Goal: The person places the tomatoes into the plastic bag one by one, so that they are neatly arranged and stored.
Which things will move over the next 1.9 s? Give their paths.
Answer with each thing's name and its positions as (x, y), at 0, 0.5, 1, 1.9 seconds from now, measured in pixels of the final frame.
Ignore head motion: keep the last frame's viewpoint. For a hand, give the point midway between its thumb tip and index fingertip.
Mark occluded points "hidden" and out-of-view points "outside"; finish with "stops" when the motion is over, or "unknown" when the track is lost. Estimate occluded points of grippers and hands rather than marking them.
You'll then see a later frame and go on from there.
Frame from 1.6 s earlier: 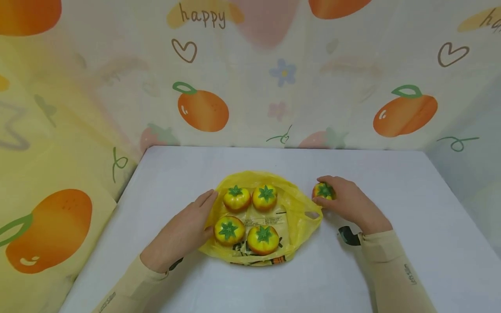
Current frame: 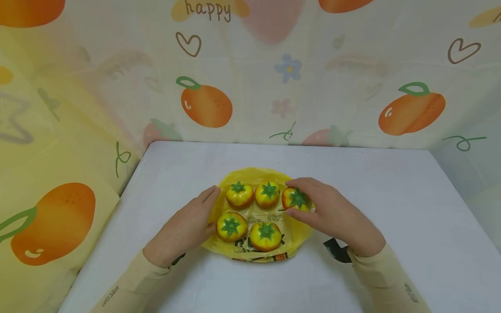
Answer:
yellow tomato with green leafy top: (297, 200) (286, 207) (284, 211) (285, 213)
right hand: (282, 198) (270, 207) (269, 210) (270, 212)

